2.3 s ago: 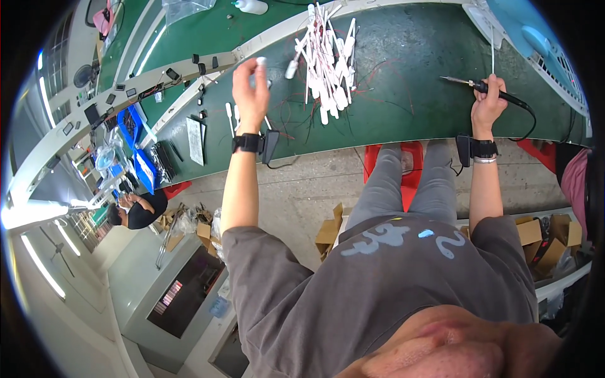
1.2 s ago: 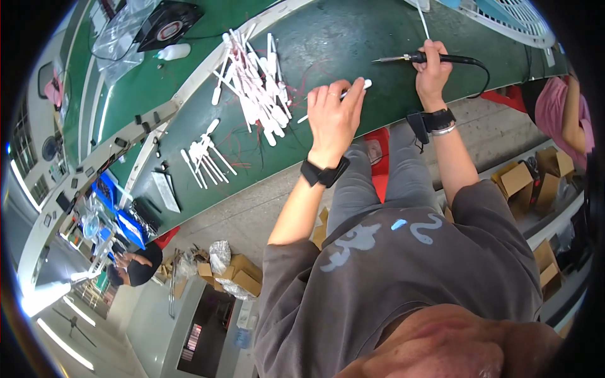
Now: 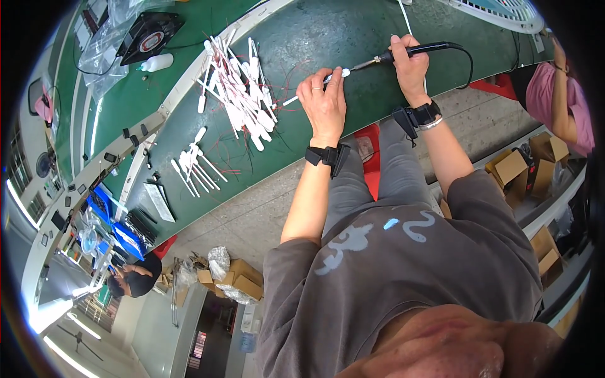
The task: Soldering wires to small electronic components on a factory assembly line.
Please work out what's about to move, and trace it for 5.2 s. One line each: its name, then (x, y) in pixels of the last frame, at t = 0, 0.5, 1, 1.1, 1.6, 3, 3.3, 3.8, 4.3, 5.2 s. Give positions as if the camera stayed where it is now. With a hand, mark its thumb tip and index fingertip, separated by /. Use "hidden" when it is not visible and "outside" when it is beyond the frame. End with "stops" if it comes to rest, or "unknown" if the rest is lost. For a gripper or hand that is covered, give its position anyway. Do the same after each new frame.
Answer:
black soldering iron: (389, 57) (389, 57) (394, 57) (400, 56) (406, 51) stops
white plastic stem with wires: (319, 85) (319, 85) (319, 84) (318, 85) (250, 87) hidden hidden hidden hidden hidden
white plastic stem with wires: (204, 88) (204, 88) (204, 88) (204, 88) (204, 88) (191, 100) (157, 128) (165, 117) (162, 114) (195, 113)
right hand: (394, 39)/(396, 54) (394, 39)/(396, 54) (400, 39)/(402, 53) (405, 38)/(406, 52) (414, 36)/(412, 47) stops

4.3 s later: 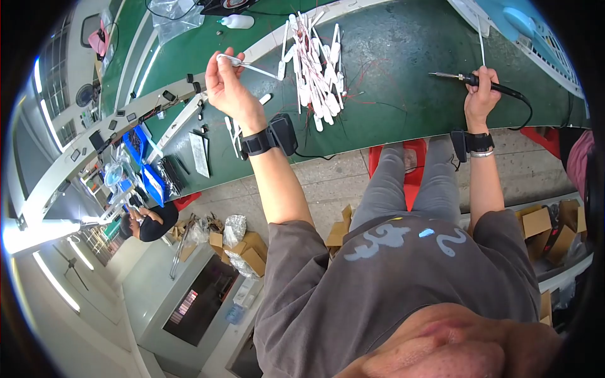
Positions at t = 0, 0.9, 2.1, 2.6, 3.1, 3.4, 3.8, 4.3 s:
black soldering iron: (472, 79) (473, 80) (471, 79) (465, 74) stops
white plastic stem with wires: (246, 65) (272, 76) (371, 59) (393, 79) stops
white plastic stem with wires: (284, 54) (284, 54) (387, 60) (406, 83) stops
left hand: (224, 59)/(222, 53) (242, 61)/(247, 57) (387, 62)/(369, 55) (415, 79)/(411, 71) stops
right hand: (482, 68)/(479, 77) (482, 69)/(479, 77) (482, 68)/(480, 76) (474, 60)/(469, 72) stops

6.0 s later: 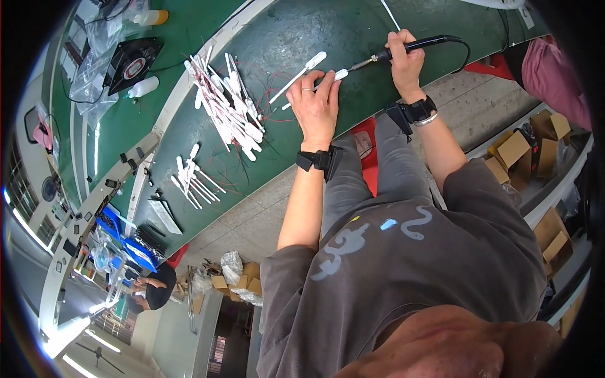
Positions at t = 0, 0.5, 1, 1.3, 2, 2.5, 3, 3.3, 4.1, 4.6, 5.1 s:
black soldering iron: (385, 55) (384, 55) (383, 55) (397, 49) (403, 44) (406, 41) (404, 41) (405, 42) (404, 45) (400, 48) (390, 53)
white plastic stem with wires: (300, 76) (300, 76) (300, 76) (300, 76) (297, 78) (165, 139) (191, 182) hidden hidden hidden hidden
white plastic stem with wires: (317, 88) (316, 88) (316, 88) (315, 90) (300, 85) (168, 142) (194, 183) hidden hidden hidden hidden
white plastic stem with wires: hidden hidden hidden hidden hidden hidden hidden hidden (220, 154) (314, 81) (311, 84)
left hand: (336, 83)/(332, 75) (336, 84)/(332, 75) (335, 84)/(331, 75) (334, 85)/(330, 77) (320, 68)/(313, 56) (175, 140)/(176, 131) (189, 176)/(183, 180) (190, 166)/(184, 167) (224, 159)/(231, 154) (326, 97)/(331, 91) (335, 79)/(330, 68)
right hand: (390, 35)/(394, 50) (391, 34)/(393, 50) (391, 34)/(392, 49) (406, 32)/(409, 46) (411, 30)/(408, 37) (416, 25)/(412, 35) (413, 27)/(410, 37) (413, 27)/(410, 38) (413, 29)/(411, 39) (410, 32)/(409, 43) (397, 34)/(398, 48)

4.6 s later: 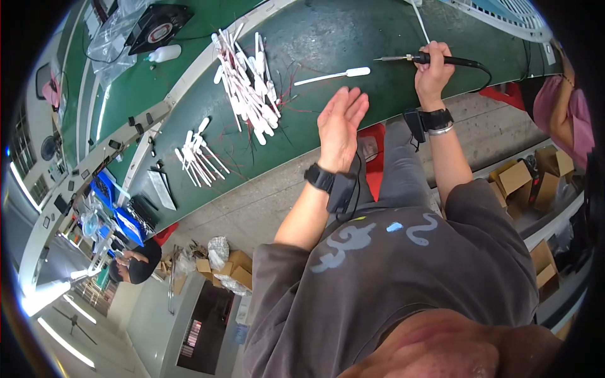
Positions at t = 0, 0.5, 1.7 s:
black soldering iron: (422, 58) (412, 61) (406, 59)
left hand: (343, 93)/(349, 89) (355, 77)/(351, 66) unknown
right hand: (434, 44)/(431, 55) (422, 44)/(420, 58) (414, 42)/(415, 56)

